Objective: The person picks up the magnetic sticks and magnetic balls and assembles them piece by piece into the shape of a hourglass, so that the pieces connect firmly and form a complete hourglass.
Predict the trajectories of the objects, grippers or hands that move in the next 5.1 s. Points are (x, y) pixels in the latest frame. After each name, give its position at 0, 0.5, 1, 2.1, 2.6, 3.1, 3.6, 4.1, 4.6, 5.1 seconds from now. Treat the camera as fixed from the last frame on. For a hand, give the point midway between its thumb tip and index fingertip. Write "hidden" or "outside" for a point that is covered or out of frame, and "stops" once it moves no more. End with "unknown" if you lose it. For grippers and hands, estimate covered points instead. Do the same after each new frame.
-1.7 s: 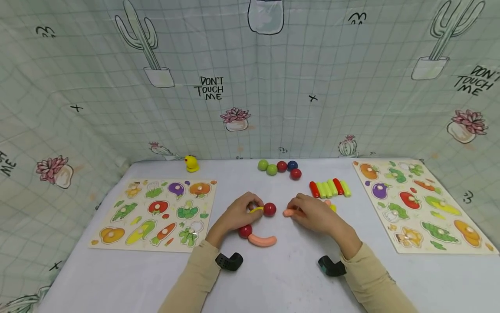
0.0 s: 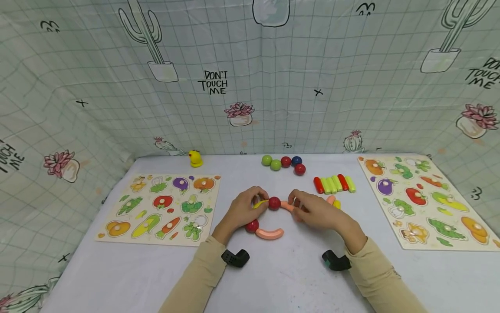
left hand: (269, 200) (271, 222) (274, 232) (281, 233) stops
right hand: (293, 207) (293, 216) (290, 214) (288, 210) (295, 198) (302, 184) (302, 177) (301, 170) stops

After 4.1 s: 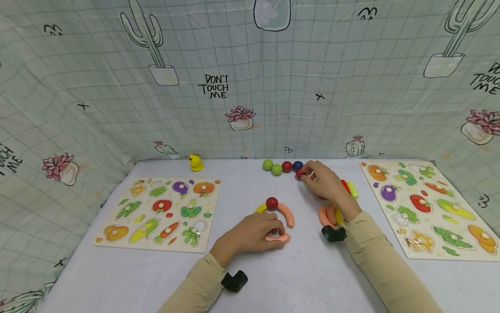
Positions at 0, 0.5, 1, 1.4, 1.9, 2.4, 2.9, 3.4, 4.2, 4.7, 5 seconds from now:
red magnetic ball: (301, 175) (301, 174) (302, 175) (302, 175) (300, 180) (296, 187) (293, 200) (290, 211) (291, 221) (288, 226) (288, 226)
right hand: (303, 175) (302, 172) (301, 175) (303, 174) (299, 180) (295, 187) (291, 200) (290, 211) (292, 222) (288, 226) (291, 221)

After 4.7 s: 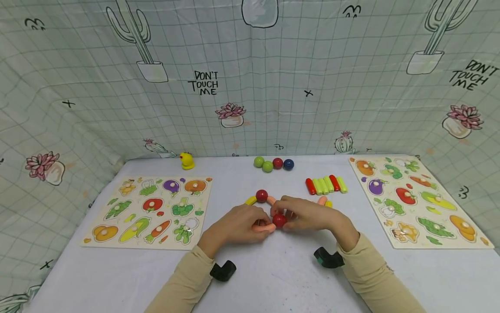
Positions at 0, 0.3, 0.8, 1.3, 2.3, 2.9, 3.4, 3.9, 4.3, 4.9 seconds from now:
left hand: (271, 228) (270, 229) (270, 229) (270, 230) (252, 196) (254, 198) (257, 196) stops
right hand: (279, 221) (282, 216) (282, 215) (283, 214) (294, 192) (319, 176) (335, 174) (339, 179) stops

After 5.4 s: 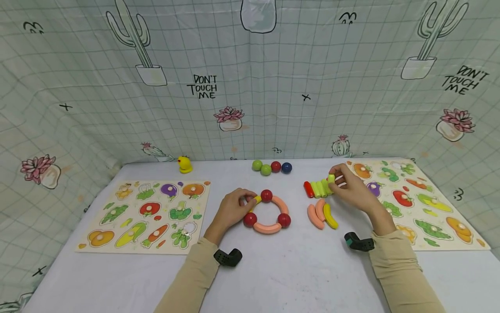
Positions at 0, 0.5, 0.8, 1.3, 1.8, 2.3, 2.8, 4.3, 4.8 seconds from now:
yellow curved magnetic stick: (255, 203) (255, 203) (255, 203) (255, 203) (255, 203) (255, 203) (255, 203) (243, 221) (238, 225)
red magnetic ball: (250, 220) (250, 220) (250, 220) (250, 220) (250, 220) (250, 220) (250, 220) (249, 230) (250, 236)
pink curved magnetic stick: (281, 203) (281, 203) (281, 203) (281, 203) (281, 203) (281, 203) (281, 203) (270, 203) hidden
red magnetic ball: (284, 221) (284, 221) (284, 221) (284, 221) (284, 221) (284, 221) (284, 221) (281, 220) (273, 214)
lime green straight magnetic stick: (330, 183) (317, 188) (308, 193) (297, 200) (289, 206) (286, 209) (286, 209) (279, 207) (270, 202)
left hand: (257, 198) (258, 198) (258, 198) (258, 198) (258, 198) (258, 199) (257, 198) (276, 204) (269, 205)
right hand: (330, 179) (316, 185) (305, 192) (295, 200) (288, 205) (285, 208) (288, 204) (332, 180) (332, 180)

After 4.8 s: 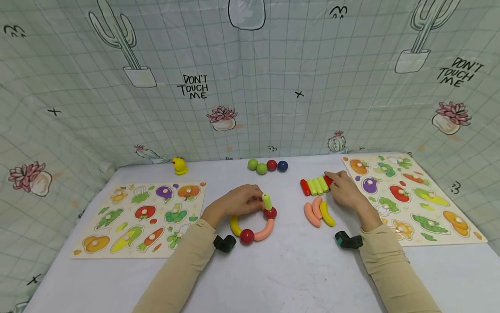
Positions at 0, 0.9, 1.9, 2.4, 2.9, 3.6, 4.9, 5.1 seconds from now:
yellow curved magnetic stick: (234, 226) (240, 234) (246, 240) (256, 239) (257, 237) stops
red magnetic ball: (247, 237) (259, 239) (267, 235) (274, 230) (275, 228) stops
pink curved magnetic stick: (266, 231) (273, 226) (271, 219) (273, 213) (273, 211) stops
red magnetic ball: (270, 213) (269, 208) (259, 205) (259, 203) (259, 202) stops
lime green straight magnetic stick: (266, 202) (266, 197) (258, 195) (258, 193) (259, 191) stops
red straight magnetic stick: (328, 181) (328, 181) (330, 181) (331, 180) (330, 179) (324, 178) (302, 186) (299, 189)
left hand: (265, 205) (269, 204) (256, 204) (257, 202) (257, 199) stops
right hand: (329, 177) (327, 180) (328, 180) (329, 178) (330, 176) (325, 175) (303, 183) (300, 185)

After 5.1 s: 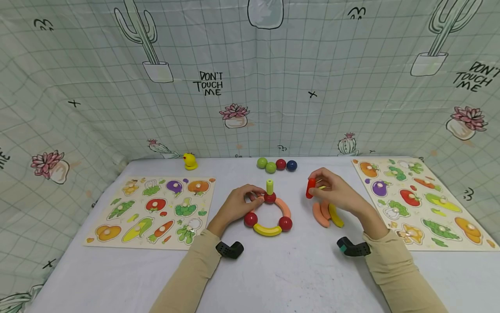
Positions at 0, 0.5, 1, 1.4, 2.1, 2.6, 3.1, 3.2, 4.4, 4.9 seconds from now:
yellow curved magnetic stick: (267, 231) (267, 231) (267, 231) (267, 231) (268, 230) (277, 227) (276, 227) (276, 227) (289, 220) (295, 218)
red magnetic ball: (250, 219) (250, 219) (250, 219) (250, 219) (251, 220) (258, 221) (257, 223) (257, 224) (271, 227) (282, 232)
red magnetic ball: (285, 223) (285, 223) (285, 223) (285, 223) (285, 222) (290, 214) (288, 212) (288, 213) (288, 202) (288, 202)
pink curved magnetic stick: (284, 207) (284, 207) (284, 207) (284, 207) (279, 202) (279, 199) (277, 198) (276, 198) (273, 196) (272, 200)
pink curved magnetic stick: hidden hidden hidden hidden hidden (254, 208) (252, 210) (252, 211) (257, 219) (264, 227)
red magnetic ball: (270, 197) (270, 197) (270, 197) (270, 197) (267, 197) (265, 195) (262, 196) (261, 197) (257, 199) (257, 209)
lime green straight magnetic stick: (270, 187) (270, 187) (270, 187) (270, 187) (267, 187) (264, 185) (260, 186) (260, 186) (256, 191) (257, 201)
red straight magnetic stick: (311, 187) (298, 199) (291, 207) (287, 212) (287, 209) (291, 202) (289, 200) (288, 200) (288, 190) (287, 191)
left hand: (265, 196) (265, 196) (265, 196) (265, 196) (264, 195) (264, 191) (262, 193) (263, 193) (264, 198) (255, 204)
right hand: (310, 185) (298, 198) (291, 205) (287, 210) (287, 219) (309, 191) (329, 186) (331, 187) (334, 186) (335, 186)

